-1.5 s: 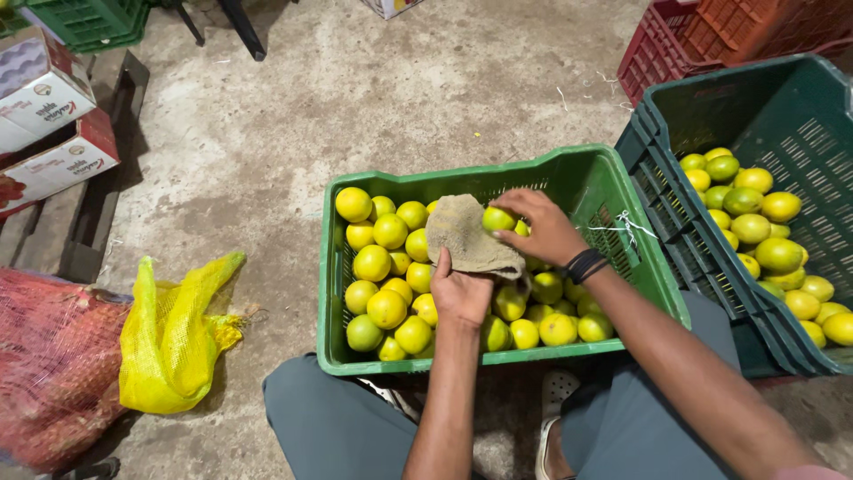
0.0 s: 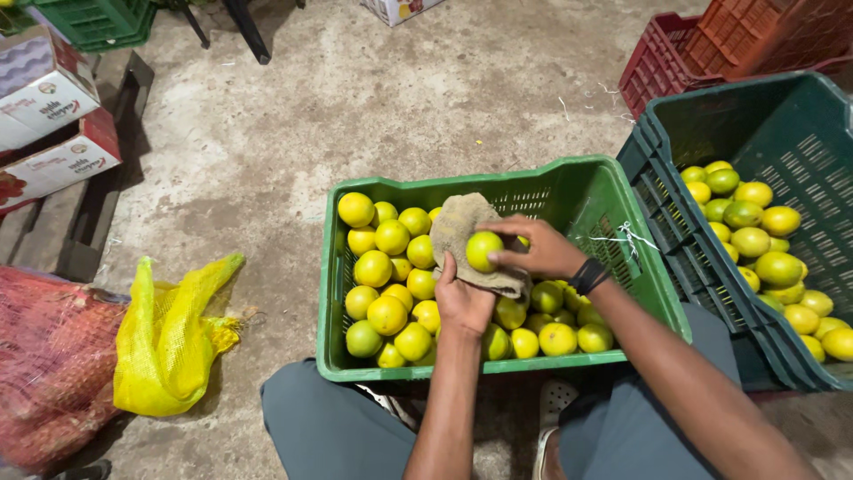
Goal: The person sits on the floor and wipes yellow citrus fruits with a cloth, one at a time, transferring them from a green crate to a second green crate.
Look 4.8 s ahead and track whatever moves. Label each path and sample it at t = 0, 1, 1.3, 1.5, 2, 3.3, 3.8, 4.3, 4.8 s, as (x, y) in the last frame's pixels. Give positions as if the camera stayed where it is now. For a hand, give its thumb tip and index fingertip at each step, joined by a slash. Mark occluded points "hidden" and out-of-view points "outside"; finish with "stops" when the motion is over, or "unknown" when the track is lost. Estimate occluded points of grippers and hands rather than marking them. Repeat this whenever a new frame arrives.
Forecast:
yellow-green citrus fruit: (484, 251) (473, 257) (484, 256) (480, 243) (478, 249) (472, 266) (477, 260) (477, 244) (491, 235)
left hand: (447, 253)/(471, 232) (444, 258)/(466, 238) (444, 257)/(463, 237) (441, 259)/(462, 238) (442, 256)/(461, 236) stops
right hand: (491, 255)/(481, 225) (484, 266)/(476, 219) (485, 273)/(476, 235) (483, 252)/(481, 219) (493, 246)/(478, 223) (478, 284)/(467, 252) (480, 272)/(471, 242) (486, 263)/(480, 225) (491, 255)/(496, 216)

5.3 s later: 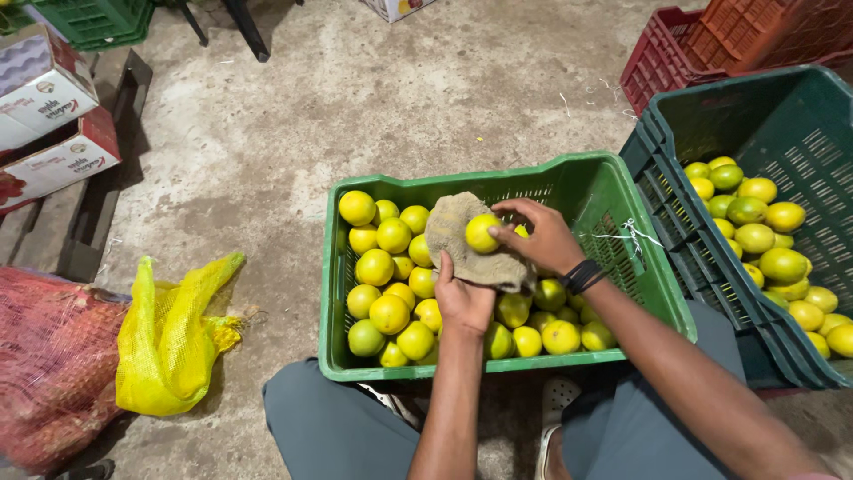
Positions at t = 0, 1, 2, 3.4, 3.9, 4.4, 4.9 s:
beige wiping cloth: (469, 244) (468, 246) (490, 253) (481, 252) (485, 254) (496, 251) (466, 243)
yellow-green citrus fruit: (484, 233) (480, 239) (501, 248) (493, 256) (498, 252) (663, 146) hidden
left hand: (443, 251)/(469, 228) (441, 254)/(465, 232) (462, 250)/(487, 234) (456, 254)/(483, 238) (460, 254)/(487, 238) (459, 253)/(484, 236) (426, 260)/(447, 235)
right hand: (490, 242)/(493, 215) (485, 249)/(481, 210) (496, 259)/(504, 230) (495, 277)/(482, 241) (498, 269)/(496, 240) (672, 146)/(676, 142) (534, 239)/(541, 209)

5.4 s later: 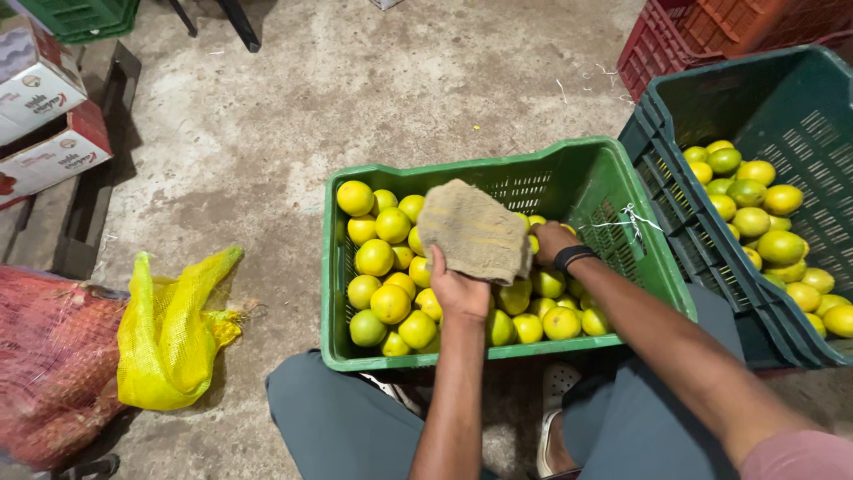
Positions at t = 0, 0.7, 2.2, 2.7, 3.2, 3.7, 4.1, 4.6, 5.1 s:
yellow citrus fruit: hidden (485, 245) (486, 234) (484, 244) (481, 242) (481, 232) (491, 217) stops
left hand: (431, 245)/(452, 222) (450, 239)/(475, 221) (446, 236)/(468, 214) (445, 234)/(470, 214) (445, 234)/(473, 214) (442, 234)/(468, 212) (443, 233)/(467, 211) stops
right hand: (534, 250)/(534, 234) (489, 255)/(480, 229) (493, 244)/(487, 219) (490, 248)/(478, 225) (490, 256)/(477, 224) (493, 242)/(482, 210) (495, 242)/(489, 197) stops

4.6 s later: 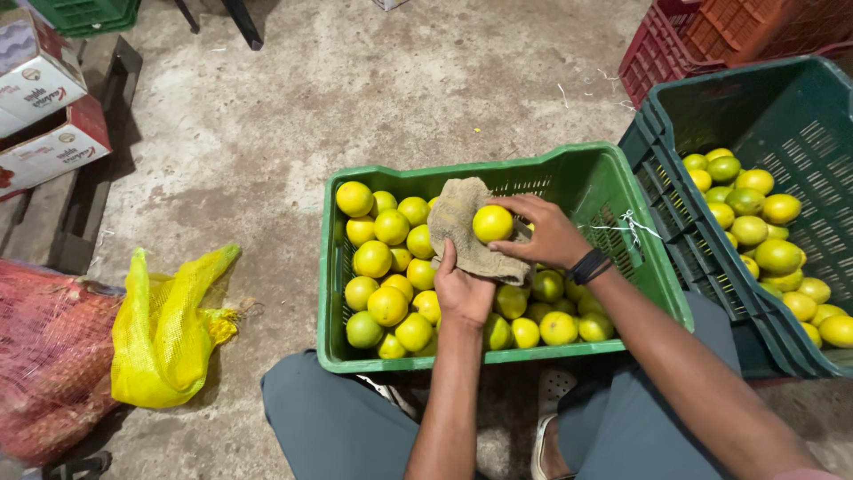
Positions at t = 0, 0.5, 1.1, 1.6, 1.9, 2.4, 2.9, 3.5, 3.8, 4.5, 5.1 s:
yellow citrus fruit: (492, 224) (491, 220) (485, 246) (483, 246) (490, 234) (485, 239) (484, 236) (485, 242) (485, 259) (478, 239) (494, 218)
right hand: (497, 249)/(491, 200) (497, 246)/(495, 202) (491, 262)/(481, 227) (488, 256)/(484, 229) (488, 256)/(482, 216) (487, 264)/(481, 220) (488, 254)/(486, 220) (486, 269)/(476, 219) (488, 272)/(475, 237) (489, 249)/(484, 214) (496, 238)/(497, 202)

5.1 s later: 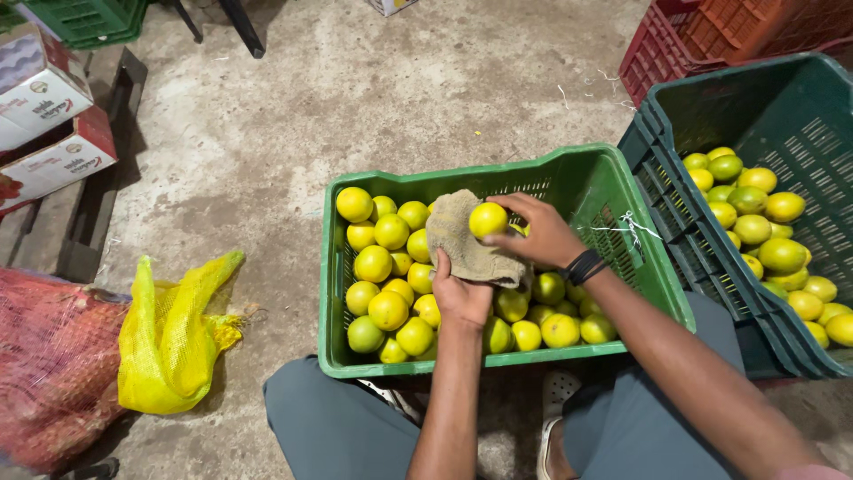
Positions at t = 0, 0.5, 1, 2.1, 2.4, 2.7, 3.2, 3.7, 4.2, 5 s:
yellow citrus fruit: (488, 221) (480, 230) (477, 233) (496, 223) (491, 249) (507, 216) (491, 232) (493, 231) (485, 233) (661, 132)
right hand: (490, 241)/(491, 205) (487, 238)/(490, 202) (482, 251)/(477, 203) (497, 226)/(502, 199) (478, 253)/(476, 223) (494, 217)/(503, 198) (481, 251)/(493, 214) (485, 247)/(493, 215) (487, 256)/(488, 214) (679, 134)/(674, 125)

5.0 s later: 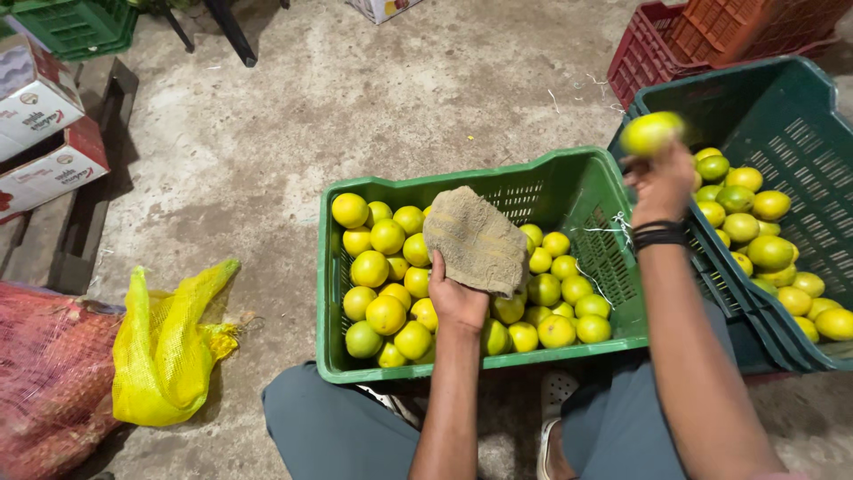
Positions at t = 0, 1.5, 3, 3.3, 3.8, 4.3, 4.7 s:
beige wiping cloth: (476, 241) (464, 243) stops
yellow citrus fruit: (652, 133) (790, 249) stops
right hand: (669, 136)/(664, 127) (481, 264)/(469, 238) (483, 250)/(483, 227) (481, 266)/(469, 230) (484, 258)/(467, 228) (480, 269)/(463, 230) (480, 268)/(465, 235)

